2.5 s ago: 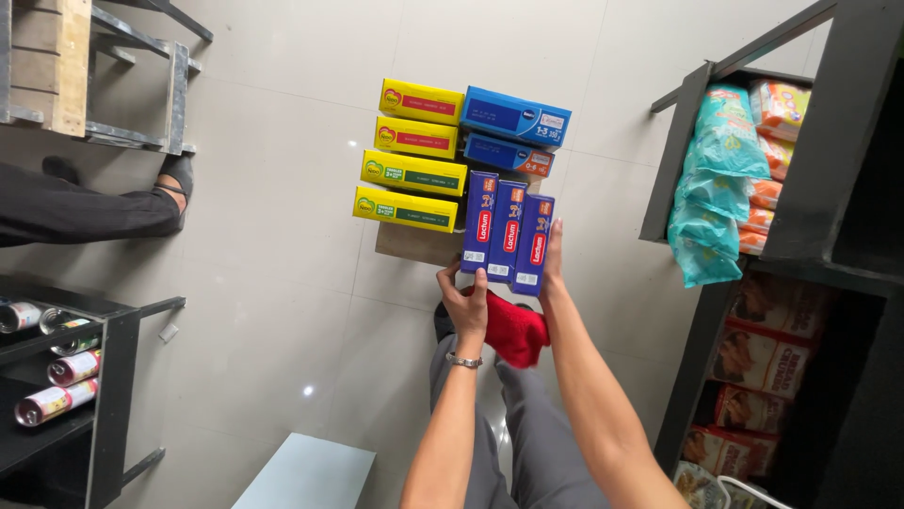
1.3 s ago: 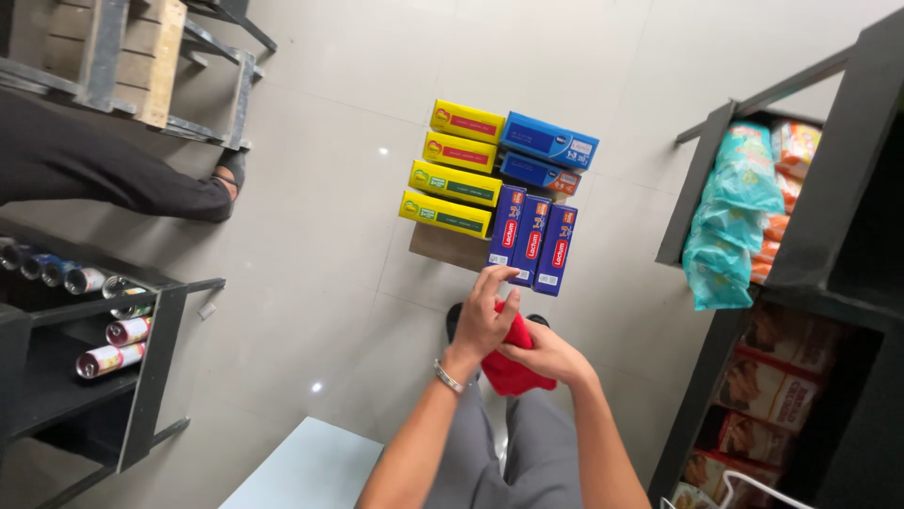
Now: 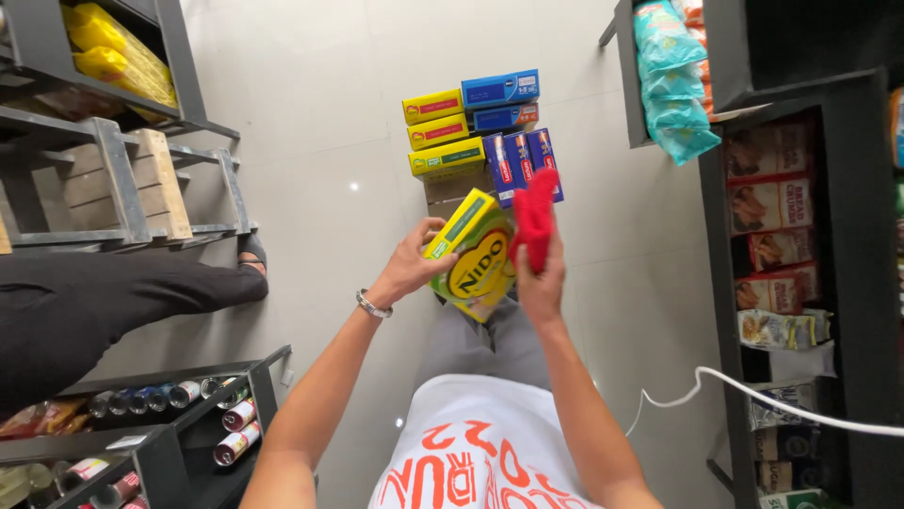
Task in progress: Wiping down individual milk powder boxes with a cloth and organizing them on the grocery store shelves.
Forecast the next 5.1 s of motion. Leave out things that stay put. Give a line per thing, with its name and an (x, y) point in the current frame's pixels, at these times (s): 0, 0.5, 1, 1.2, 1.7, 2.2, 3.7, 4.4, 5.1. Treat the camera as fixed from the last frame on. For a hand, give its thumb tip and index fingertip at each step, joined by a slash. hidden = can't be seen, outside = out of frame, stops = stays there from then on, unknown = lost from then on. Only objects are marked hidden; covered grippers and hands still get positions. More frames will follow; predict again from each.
red cloth: (535, 219) (595, 289) (629, 301) (719, 238) (715, 303) (660, 355) (761, 347) outside (783, 344)
yellow and green Nido box: (473, 257) (579, 232) (602, 260) (608, 265) (606, 325) (598, 330) (721, 326) (769, 327) (781, 334)
left hand: (456, 257)/(444, 226) (505, 257)/(485, 174) (533, 266)/(534, 179) (553, 278)/(558, 188) (558, 337)/(598, 251) (591, 365)/(659, 308) (667, 353)/(690, 315) (656, 323)/(677, 241) (672, 329)/(724, 287)
right hand: (521, 245)/(543, 214) (540, 325)/(584, 279) (566, 329)/(608, 291) (650, 275)/(718, 227) (702, 333)/(735, 287) (654, 340)/(655, 299) (683, 374)/(762, 337) (862, 397)/outside (685, 356)/(770, 305)

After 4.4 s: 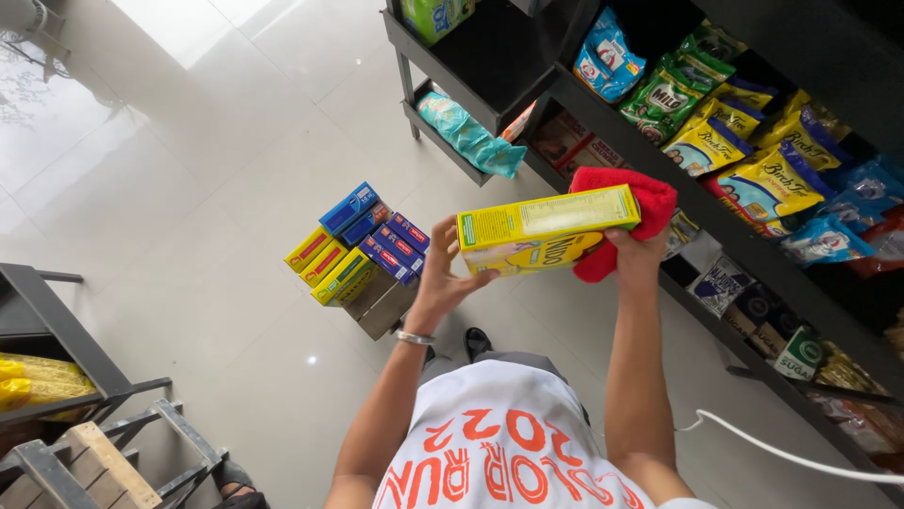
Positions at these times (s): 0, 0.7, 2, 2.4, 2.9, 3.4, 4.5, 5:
red cloth: (629, 212) (507, 233) (546, 234) (506, 166) (507, 170) (473, 241) (736, 235) (852, 64)
yellow and green Nido box: (548, 230) (551, 230) (496, 208) (505, 220) (495, 211) (508, 206) (655, 173) outside
left hand: (496, 274)/(462, 220) (502, 270)/(495, 226) (444, 228)/(457, 208) (472, 256)/(460, 220) (439, 234)/(448, 203) (419, 226)/(471, 215) (583, 186)/(597, 149) outside
right hand: (611, 232)/(623, 191) (481, 275)/(475, 218) (512, 276)/(514, 246) (482, 212)/(477, 155) (482, 210)/(493, 156) (447, 281)/(443, 229) (701, 231)/(752, 184) (819, 29)/outside

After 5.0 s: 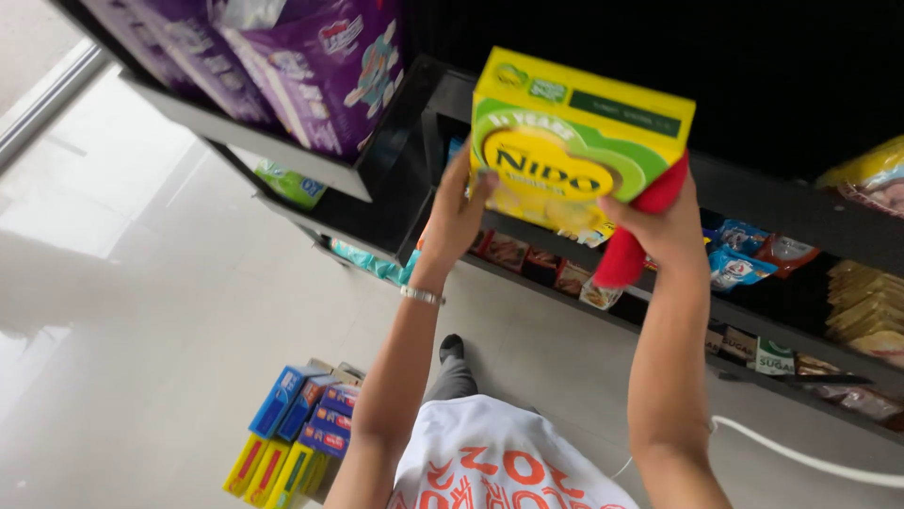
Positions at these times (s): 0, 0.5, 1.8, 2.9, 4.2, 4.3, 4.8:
red cloth: (643, 223) (588, 52) (601, 47) (321, 477) outside outside outside
yellow and green Nido box: (576, 150) outside (498, 3) hidden hidden hidden hidden
yellow and green Nido box: (294, 478) (294, 478) (294, 478) (294, 478) outside outside outside
left hand: (495, 175)/(482, 134) (469, 5)/outside (478, 92)/(452, 53) outside outside outside outside
right hand: (600, 201)/(630, 146) (554, 33)/outside (641, 40)/(616, 31) (308, 478)/(309, 471) outside outside outside

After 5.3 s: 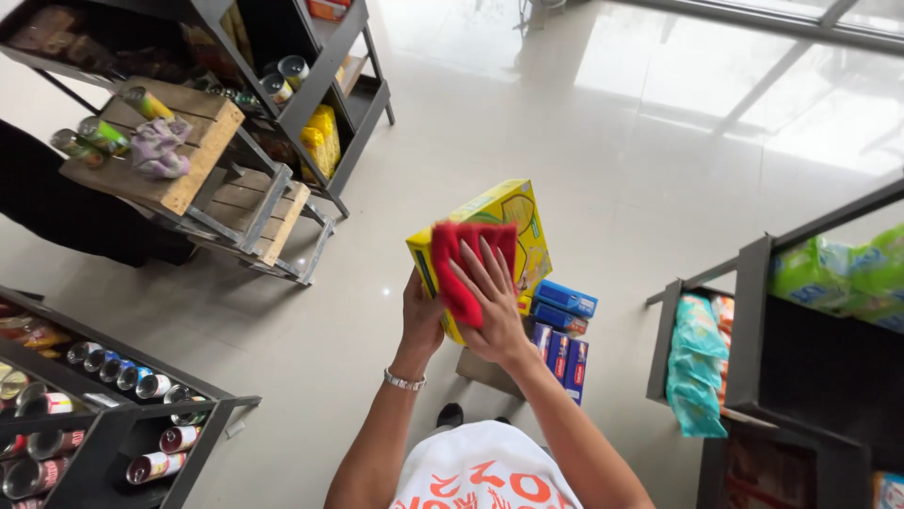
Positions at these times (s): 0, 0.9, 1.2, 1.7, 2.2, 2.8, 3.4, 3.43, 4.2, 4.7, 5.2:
red cloth: (470, 264) (467, 253) (558, 259) (586, 288) (514, 282) (536, 258) (604, 274) (607, 284) (521, 263) (630, 288) (586, 353)
yellow and green Nido box: (483, 254) (494, 279) (493, 300) (512, 258) (536, 267) (531, 292) (515, 302) (517, 305) (552, 290) (522, 275) (572, 290)
left hand: (451, 287)/(440, 251) (477, 318)/(465, 269) (472, 326)/(472, 282) (505, 262)/(493, 214) (476, 261)/(506, 255) (481, 283)/(508, 280) (448, 298)/(479, 294) (449, 301)/(478, 295) (514, 325)/(508, 268) (458, 276)/(459, 237) (537, 238)/(581, 247)
right hand: (460, 307)/(456, 257) (486, 280)/(464, 237) (548, 260)/(545, 231) (537, 289)/(560, 243) (482, 336)/(501, 262) (515, 276)/(515, 226) (583, 269)/(592, 244) (588, 274)/(593, 248) (487, 307)/(494, 263) (613, 304)/(601, 281) (556, 372)/(580, 333)

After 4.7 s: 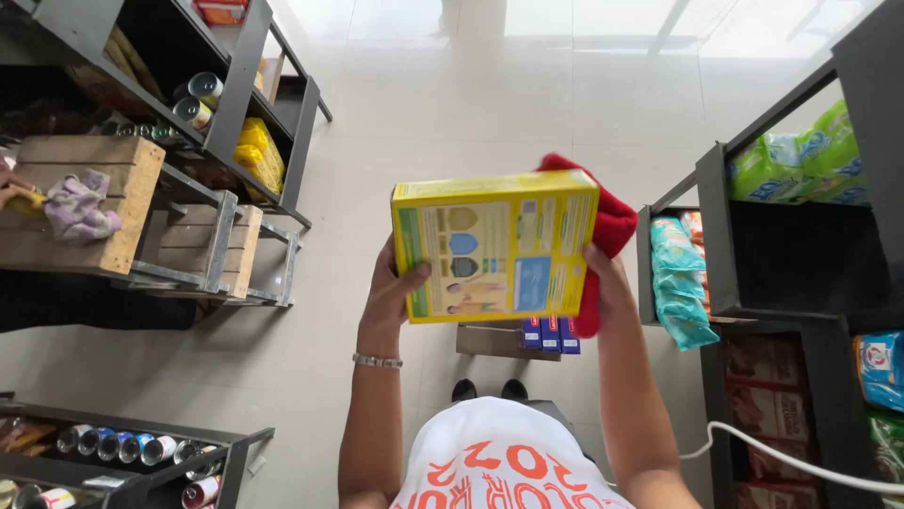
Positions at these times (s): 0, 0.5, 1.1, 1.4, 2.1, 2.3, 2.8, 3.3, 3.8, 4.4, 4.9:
red cloth: (602, 233) (574, 312) (737, 325) outside outside outside outside outside outside outside outside
yellow and green Nido box: (494, 247) (555, 252) (637, 323) (681, 405) outside outside outside outside outside outside outside
left hand: (429, 268)/(420, 226) (499, 209)/(544, 207) (604, 302)/(621, 289) (661, 336)/(694, 336) outside outside outside outside outside outside outside
right hand: (589, 254)/(572, 233) (550, 338)/(563, 295) (698, 318)/(775, 309) (680, 477)/(713, 455) outside outside outside outside outside outside outside

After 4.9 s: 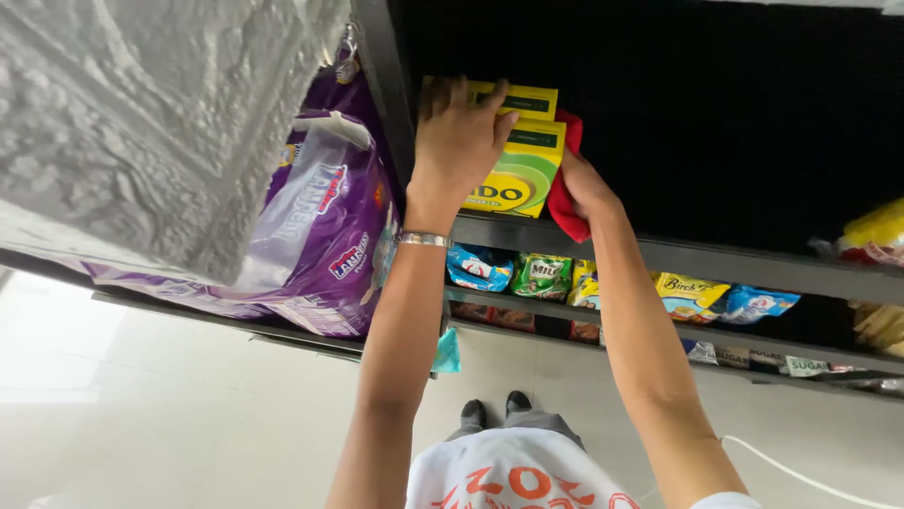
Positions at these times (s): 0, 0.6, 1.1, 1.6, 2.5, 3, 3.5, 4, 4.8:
red cloth: (566, 181) (577, 125) (567, 158) (564, 80) (548, 307) outside outside outside outside
yellow and green Nido box: (497, 167) (490, 169) (494, 169) (491, 164) (499, 201) hidden hidden hidden hidden
yellow and green Nido box: (501, 105) (508, 107) (501, 106) (494, 97) (506, 141) hidden hidden hidden hidden
left hand: (509, 115)/(504, 79) (518, 119)/(508, 91) (517, 117)/(499, 91) (519, 114)/(501, 99) (545, 322)/(524, 264) outside outside outside outside
right hand: (556, 139)/(553, 132) (590, 122)/(579, 107) (568, 122)/(552, 117) (578, 66)/(565, 65) (539, 330)/(526, 281) outside outside outside outside

